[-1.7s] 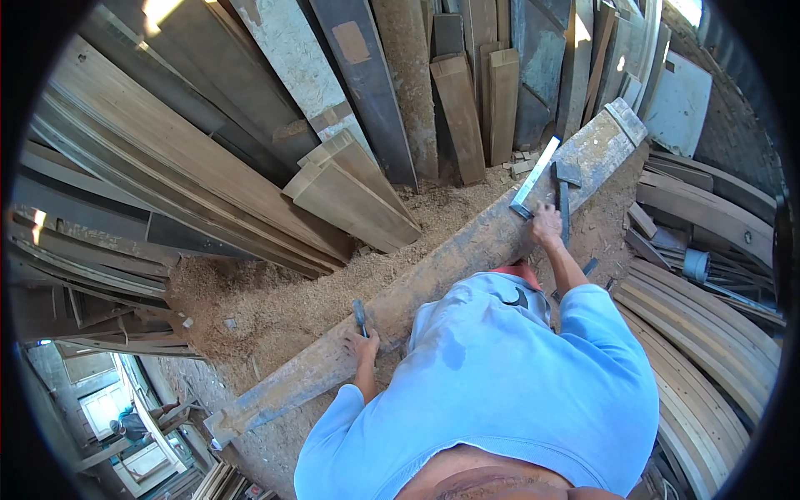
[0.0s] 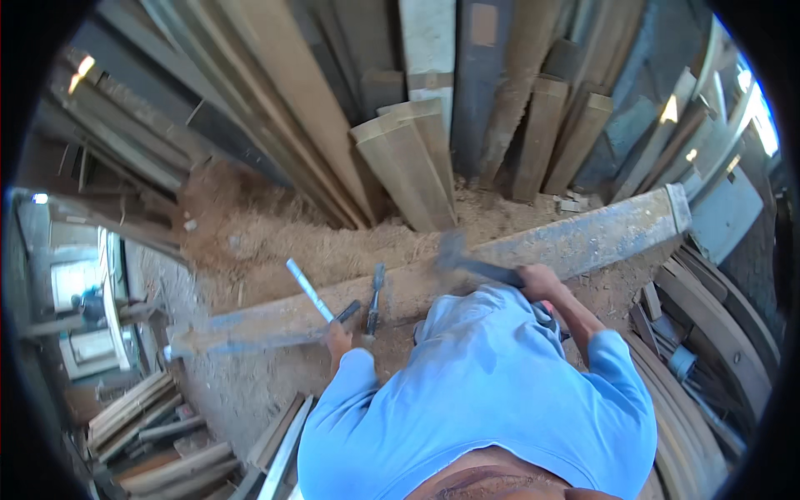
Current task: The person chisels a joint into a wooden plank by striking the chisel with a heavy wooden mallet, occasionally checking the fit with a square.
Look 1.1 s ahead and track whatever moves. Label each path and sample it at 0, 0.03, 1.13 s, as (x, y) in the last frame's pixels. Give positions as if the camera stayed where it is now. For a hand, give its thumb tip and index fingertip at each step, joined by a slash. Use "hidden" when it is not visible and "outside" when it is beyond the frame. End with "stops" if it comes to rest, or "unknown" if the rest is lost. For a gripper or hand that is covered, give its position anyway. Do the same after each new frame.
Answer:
dark wooden mallet: (472, 262) (453, 268) (418, 284)
left hand: (350, 334)/(338, 326) (345, 333)/(333, 326) (507, 273)/(493, 242)
right hand: (519, 292)/(523, 279) (511, 288)/(512, 277) (566, 194)/(566, 184)

